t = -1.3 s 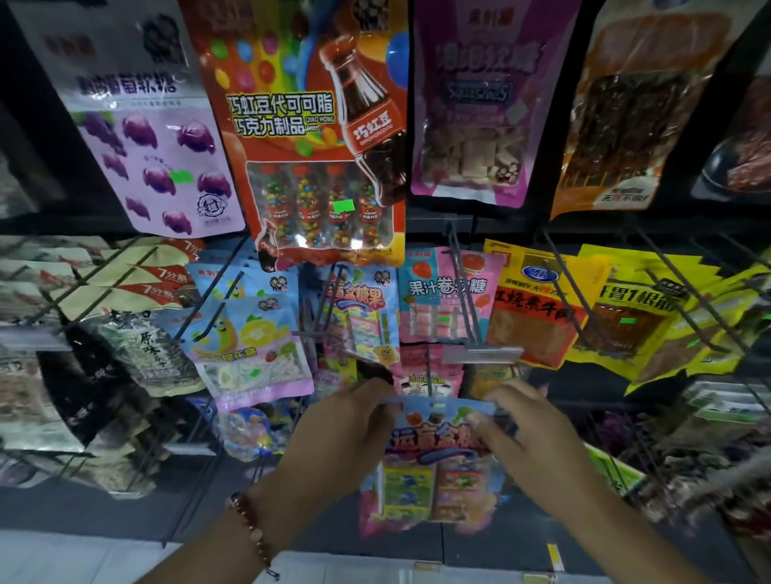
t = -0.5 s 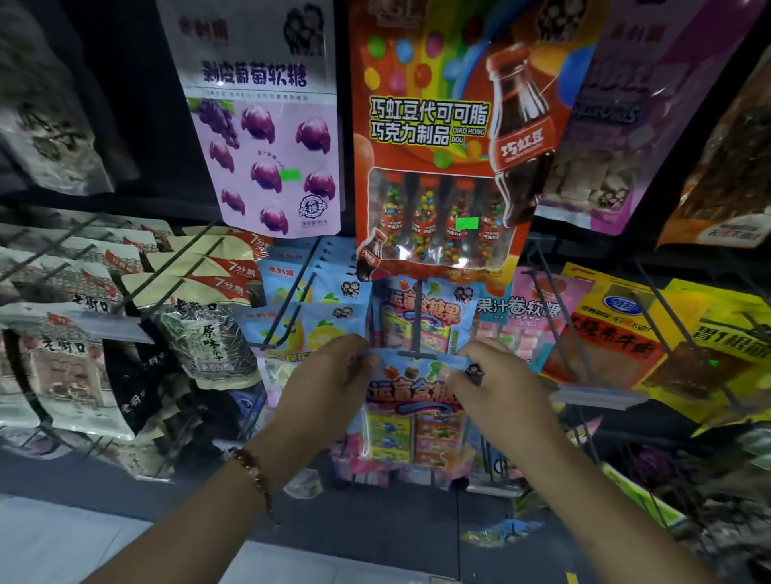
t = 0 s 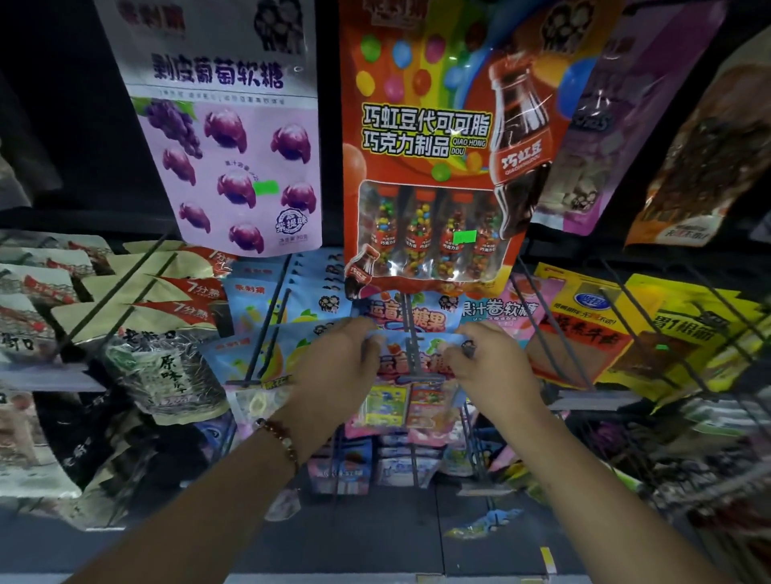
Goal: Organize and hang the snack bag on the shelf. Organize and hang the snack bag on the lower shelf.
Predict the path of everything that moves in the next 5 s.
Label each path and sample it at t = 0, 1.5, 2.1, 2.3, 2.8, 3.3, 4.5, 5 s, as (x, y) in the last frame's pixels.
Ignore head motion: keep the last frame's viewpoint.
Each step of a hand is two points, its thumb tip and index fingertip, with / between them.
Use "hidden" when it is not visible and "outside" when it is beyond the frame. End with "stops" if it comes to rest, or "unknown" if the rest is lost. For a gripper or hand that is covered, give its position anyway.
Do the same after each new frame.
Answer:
blue and pink candy bag: (407, 385) (391, 387) (391, 387) (391, 387) hidden hidden hidden hidden
left hand: (379, 330)/(377, 329) outside/(222, 512) outside outside outside outside outside outside
right hand: (450, 341)/(453, 333) outside/(372, 520) outside outside outside outside outside outside

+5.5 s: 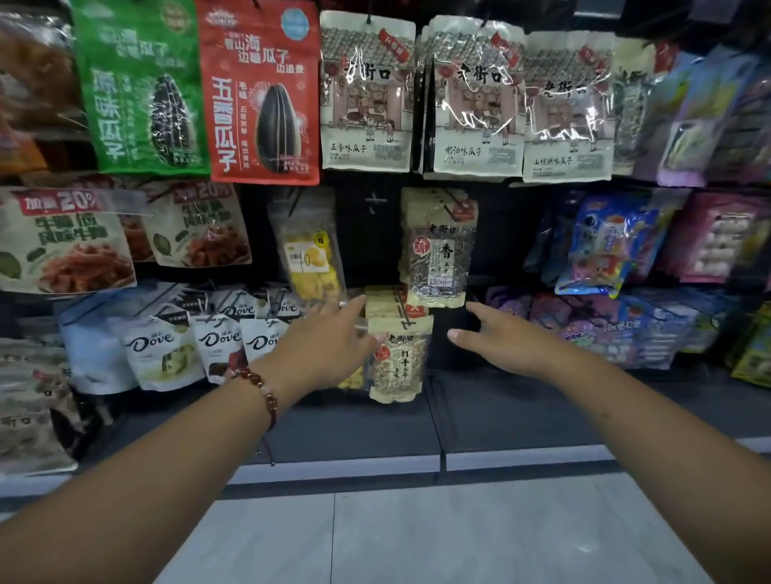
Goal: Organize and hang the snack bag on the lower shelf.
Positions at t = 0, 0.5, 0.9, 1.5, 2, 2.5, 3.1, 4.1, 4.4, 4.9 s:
cream bag of dark sunflower seeds: (440, 250) (440, 250) (440, 250) (440, 250) (440, 247) (455, 272) (423, 336) (351, 326) (353, 325) (356, 330)
cream bag of pale sunflower seeds: (399, 356) (399, 356) (399, 356) (399, 356) (399, 356) (399, 356) hidden (400, 355) (405, 359) (423, 376)
left hand: (384, 331)/(364, 290) (371, 336)/(359, 308) (377, 362)/(366, 325) (398, 318)/(392, 290) (416, 298)/(409, 272) (426, 282)/(416, 263) (433, 336)/(413, 338) (355, 331)/(349, 335) (357, 331)/(350, 335) (364, 331)/(352, 334)
right hand: (445, 328)/(463, 298) (427, 341)/(440, 319) (423, 365)/(438, 330) (438, 311)/(450, 281) (438, 270)/(452, 267) (458, 289)/(473, 286) (444, 353)/(436, 359) (403, 353)/(431, 345) (405, 355)/(409, 353) (427, 362)/(430, 365)

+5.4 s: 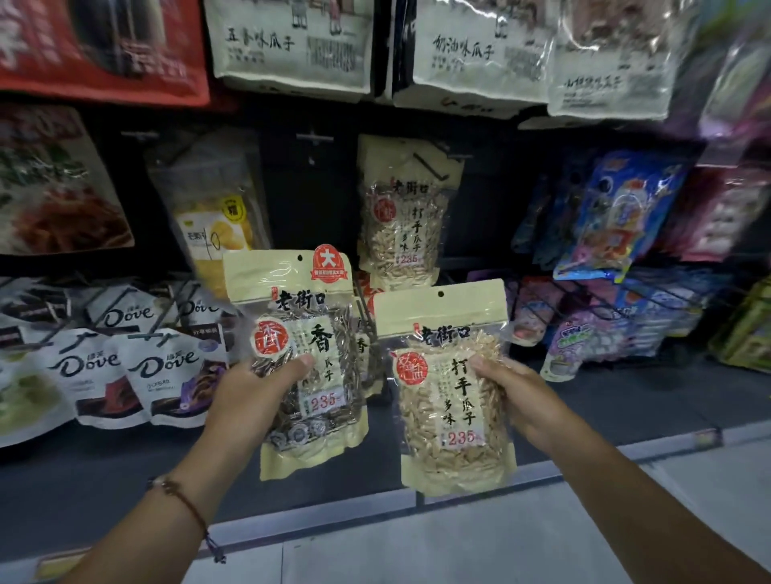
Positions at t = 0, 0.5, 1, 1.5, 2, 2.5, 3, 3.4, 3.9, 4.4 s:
cream bag of dark sunflower seeds: (304, 361) (307, 310) (318, 302) (313, 302) (309, 304) (314, 305) (314, 306) (327, 321) (367, 386) (371, 430)
cream bag of pale sunflower seeds: (449, 388) (454, 286) (441, 274) (439, 266) (445, 280) (436, 267) (422, 238) (418, 240) stops
left hand: (314, 349)/(291, 342) (319, 306)/(305, 306) (328, 296)/(315, 295) (321, 298)/(303, 305) (315, 301)/(310, 304) (320, 302)/(312, 305) (320, 307)/(311, 310) (334, 321)/(325, 320) (379, 386)/(368, 378) (363, 387)/(365, 414)
right hand: (470, 363)/(462, 361) (478, 254)/(466, 265) (460, 242)/(450, 254) (459, 236)/(450, 248) (462, 247)/(453, 260) (449, 234)/(446, 250) (435, 222)/(440, 232) (436, 250)/(479, 229) (400, 359)/(415, 314) (395, 392)/(405, 391)

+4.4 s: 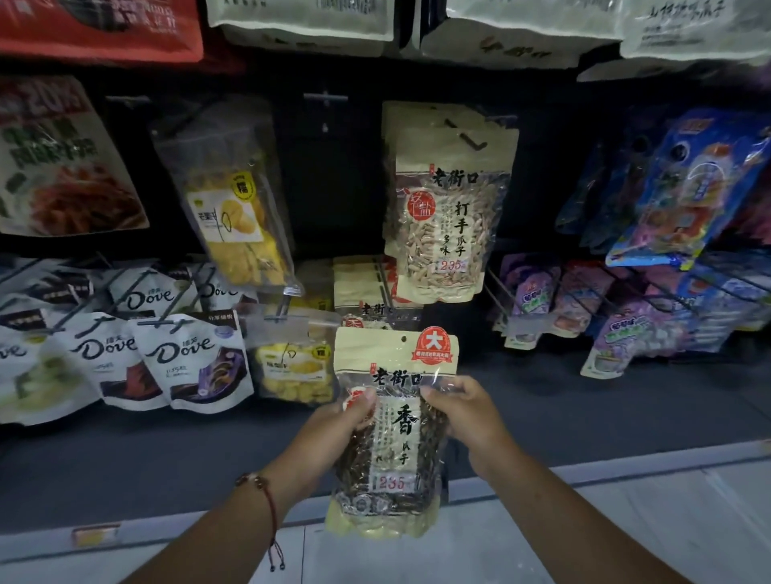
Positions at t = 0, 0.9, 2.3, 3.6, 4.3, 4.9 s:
cream bag of dark sunflower seeds: (392, 431) (389, 392) (373, 375) stops
clear bag of dried pineapple: (294, 359) (294, 359) (294, 359) (298, 358) (291, 396) (307, 417)
left hand: (383, 386)/(385, 413) (366, 340)/(359, 370) (314, 466)/(289, 398) (271, 392)/(255, 350) (249, 401)/(240, 353) (261, 475)/(269, 437)
right hand: (419, 390)/(431, 389) (409, 356)/(416, 353) (371, 465)/(388, 390) (307, 357)/(333, 333) (311, 363)/(307, 362) (359, 367)/(348, 365)

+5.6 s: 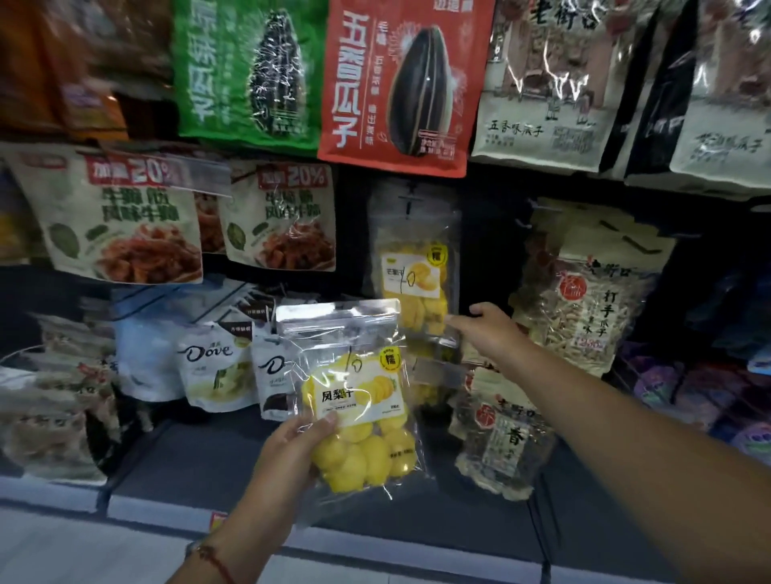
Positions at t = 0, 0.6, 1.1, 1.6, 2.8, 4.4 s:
clear bag of dried pineapple: (353, 403) (340, 393) (324, 381) (319, 396) hidden hidden
clear bag of dried mango: (413, 272) (413, 273) (438, 287) (462, 334) hidden hidden
left hand: (338, 418)/(341, 412) (321, 410)/(326, 406) (304, 400)/(314, 397) (295, 413)/(306, 415) unknown
right hand: (444, 310)/(468, 303) (430, 307)/(431, 306) (474, 315)/(469, 314) (529, 362)/(522, 339) unknown

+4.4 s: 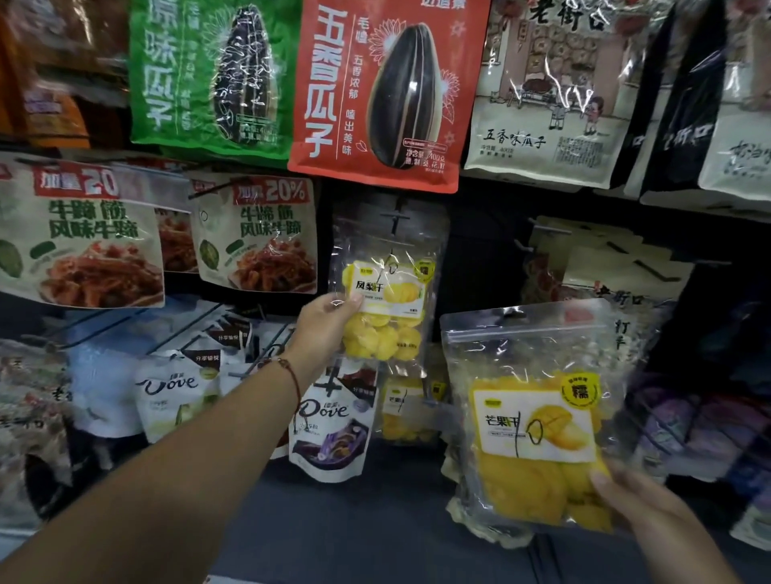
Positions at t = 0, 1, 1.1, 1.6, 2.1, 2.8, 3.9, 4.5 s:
clear bag of dried mango: hidden (430, 583) outside (424, 535) (428, 469) (426, 456) (418, 448) (418, 448)

